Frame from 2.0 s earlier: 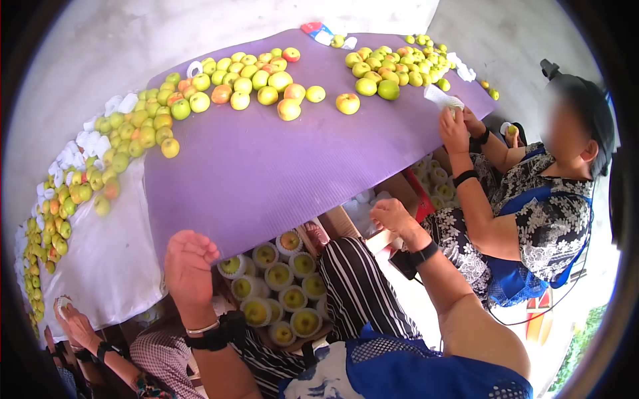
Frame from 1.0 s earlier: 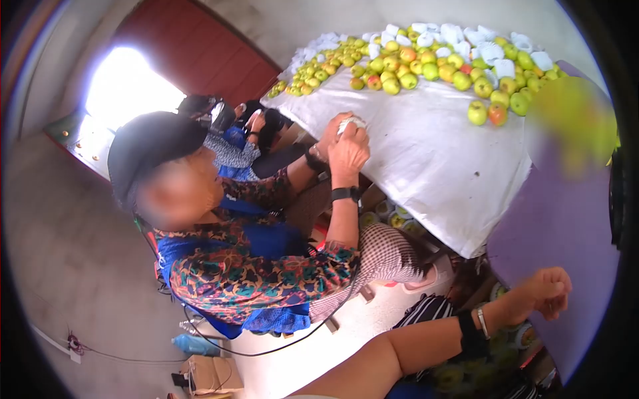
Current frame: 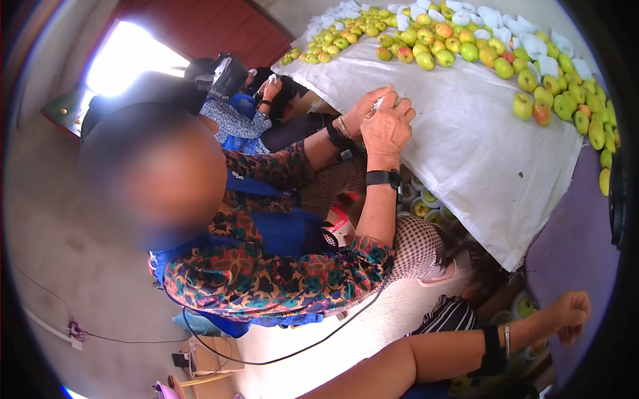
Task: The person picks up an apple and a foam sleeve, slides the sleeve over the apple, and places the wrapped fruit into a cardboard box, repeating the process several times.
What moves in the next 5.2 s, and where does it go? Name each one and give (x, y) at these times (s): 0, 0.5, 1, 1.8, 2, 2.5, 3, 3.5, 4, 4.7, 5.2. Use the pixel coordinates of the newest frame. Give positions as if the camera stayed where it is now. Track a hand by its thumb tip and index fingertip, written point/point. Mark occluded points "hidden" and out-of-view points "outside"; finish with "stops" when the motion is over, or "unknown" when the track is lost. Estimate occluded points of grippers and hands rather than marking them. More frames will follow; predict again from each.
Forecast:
left hand: (582, 318)/(583, 315) (584, 320)/(584, 316) (587, 304)/(586, 305) (583, 295)/(583, 297) (581, 291)/(582, 294) (584, 287)/(586, 289) (578, 295)/(584, 292) (586, 287)/(590, 291) (580, 280)/(585, 279) (589, 308)/(592, 296) (586, 312)/(593, 301)

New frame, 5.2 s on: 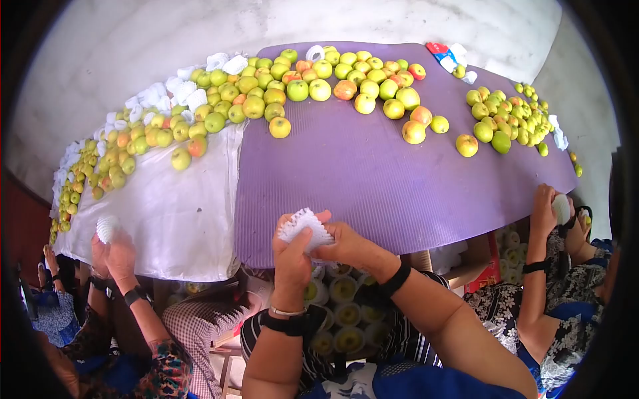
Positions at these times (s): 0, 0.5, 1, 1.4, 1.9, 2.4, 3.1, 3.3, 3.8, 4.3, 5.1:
white foam net sleeve: (306, 229) (294, 256) (310, 263) (324, 269) (321, 244) (323, 246) (291, 228) (293, 228) (292, 224) (291, 210) (295, 210)
yellow-green apple with red blush: (466, 146) (466, 146) (466, 146) (466, 146) (466, 146) (466, 146) (466, 146) (464, 142) (433, 178) (307, 237) (297, 247)
left hand: (307, 230)/(307, 217) (305, 250)/(307, 240) (349, 283)/(341, 293) (383, 315)/(357, 317) (245, 266)/(268, 258) (307, 253)/(308, 237) (260, 229)/(267, 224) (262, 228)/(268, 222) (259, 227)/(269, 222) (272, 228)/(288, 210) (268, 221)/(280, 207)
right hand: (314, 254)/(302, 238) (305, 276)/(293, 266) (300, 261)/(317, 260) (300, 259)/(326, 260) (319, 246)/(327, 243) (324, 250)/(328, 244) (454, 144)/(472, 127) (455, 148)/(468, 133) (450, 165)/(424, 167) (308, 250)/(314, 212) (313, 250)/(294, 229)

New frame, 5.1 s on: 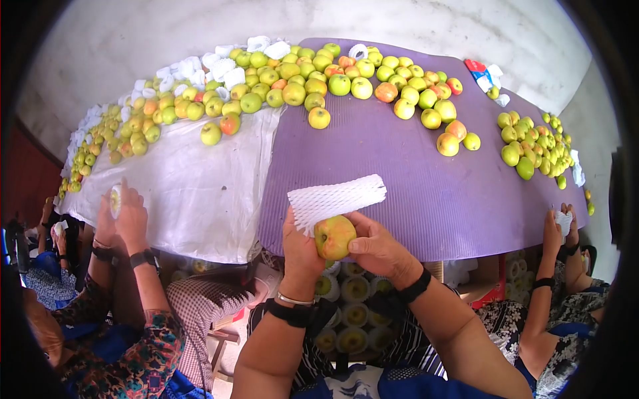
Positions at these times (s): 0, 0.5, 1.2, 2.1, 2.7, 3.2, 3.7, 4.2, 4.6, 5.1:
white foam net sleeve: (334, 199) (284, 204) (323, 201) (346, 200) (345, 209) (346, 201) (339, 200) (339, 200) (345, 203) (335, 205)
yellow-green apple with red blush: (334, 237) (346, 235) (358, 226) (368, 209) (356, 221) (360, 211) (345, 211) (346, 211) (354, 215) (336, 217)
left hand: (305, 207)/(319, 195) (276, 202)/(270, 209) (327, 211)/(316, 213) (345, 224)/(345, 219) (351, 231)/(338, 209) (343, 222)/(338, 199) (341, 217)/(326, 202) (339, 219)/(328, 203) (331, 216)/(329, 205) (316, 216)/(324, 205)
right hand: (351, 242)/(330, 219) (361, 260)/(338, 215) (373, 241)/(340, 214) (356, 226)/(358, 202) (349, 237)/(360, 203) (374, 207)/(370, 200) (359, 226)/(362, 214) (349, 233)/(363, 197) (347, 232)/(359, 196) (339, 238)/(352, 202)

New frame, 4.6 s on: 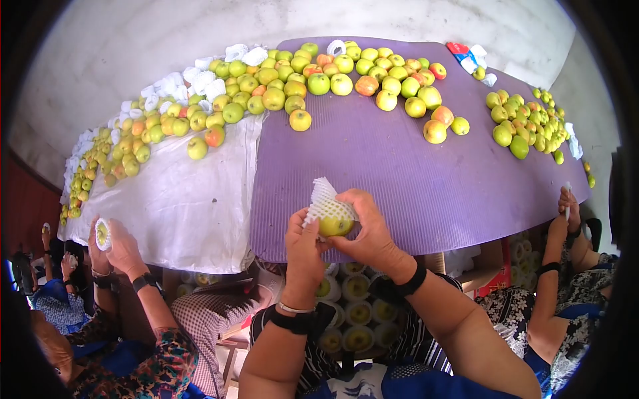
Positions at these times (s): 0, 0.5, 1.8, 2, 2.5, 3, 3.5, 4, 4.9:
white foam net sleeve: (329, 205) (318, 208) (340, 194) (343, 191) (330, 202) (316, 227) (331, 222) (338, 252) (341, 243)
yellow-green apple with red blush: (332, 218) (316, 222) (340, 211) (339, 205) (325, 214) (313, 226) (321, 223) (331, 243) (340, 244)
left hand: (315, 219)/(314, 208) (301, 221)/(309, 209) (338, 231)/(314, 198) (333, 226)/(321, 197) (302, 216)/(320, 197) (274, 214)/(303, 192) (282, 213)/(308, 198) (298, 215)/(324, 217) (314, 222)/(341, 220)
right hand: (333, 234)/(341, 197) (325, 242)/(334, 205) (355, 206)/(342, 194) (346, 214)/(351, 189) (334, 239)/(350, 201) (349, 244)/(356, 219) (347, 246)/(365, 215) (358, 219)/(343, 216) (358, 205)/(352, 221)

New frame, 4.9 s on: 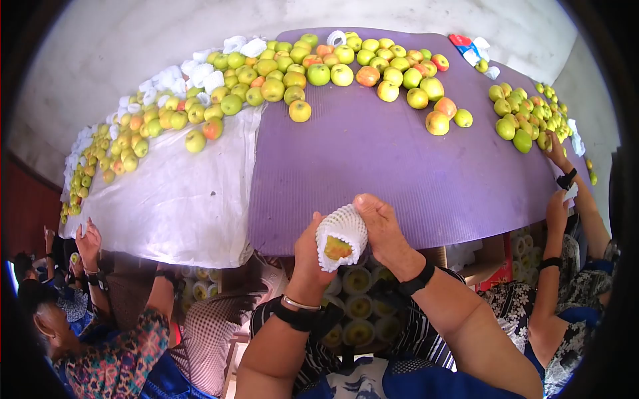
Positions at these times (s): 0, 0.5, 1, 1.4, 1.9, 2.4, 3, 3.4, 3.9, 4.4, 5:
white foam net sleeve: (341, 236) (339, 236) (329, 217) (338, 196) (342, 208) (346, 210) (341, 216) (334, 202) (323, 202) (324, 209) (354, 224)
yellow-green apple with red blush: (340, 237) (339, 237) (330, 225) (336, 211) (336, 216) (340, 217) (341, 219) (329, 208) (321, 202) (322, 214) (356, 230)
left hand: (314, 215)/(342, 212) (311, 216)/(342, 213) (300, 212)/(328, 198) (319, 214)/(334, 191) (335, 217)/(327, 199) (343, 221)/(328, 197) (345, 224)/(331, 199) (318, 216)/(315, 195) (292, 210)/(320, 191) (291, 210)/(318, 191) (324, 214)/(343, 201)
right hand: (359, 198)/(353, 214) (360, 202)/(350, 211) (340, 237)/(340, 195) (343, 226)/(356, 177) (361, 209)/(371, 195) (357, 203)/(354, 192) (355, 215)/(349, 202) (337, 230)/(327, 216) (331, 239)/(327, 234) (348, 219)/(359, 202) (370, 192)/(360, 198)

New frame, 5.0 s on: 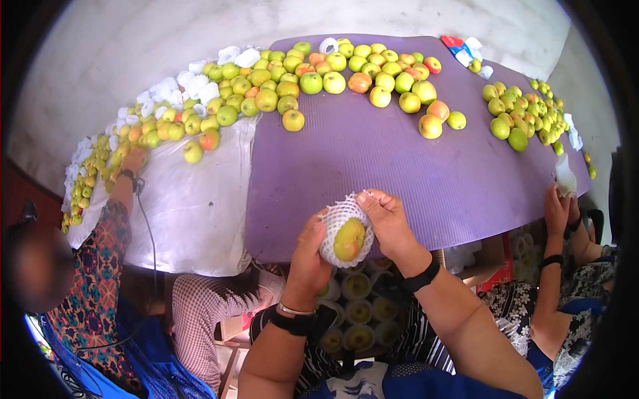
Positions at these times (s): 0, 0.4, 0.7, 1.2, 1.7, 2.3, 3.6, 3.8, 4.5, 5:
white foam net sleeve: (345, 230) (339, 223) (328, 230) (314, 231) (327, 231) (336, 325) (321, 328) stops
yellow-green apple with red blush: (347, 236) (337, 224) (327, 231) (313, 231) (328, 231) (336, 326) (321, 328) stops
left hand: (315, 221)/(334, 208) (302, 215)/(327, 199) (304, 222)/(326, 207) (291, 224)/(308, 208) (285, 224)/(308, 217) (237, 263)/(261, 260) (314, 329)/(307, 324) (313, 327)/(307, 325) (313, 329)/(307, 326) (317, 333)/(304, 326)
right hand: (360, 198)/(351, 205) (364, 191)/(354, 203) (355, 200)/(353, 213) (348, 204)/(343, 205) (341, 230)/(327, 214) (341, 327)/(333, 309) (319, 331)/(320, 316) (319, 329)/(321, 315) (327, 328)/(326, 313) (329, 330)/(329, 319)

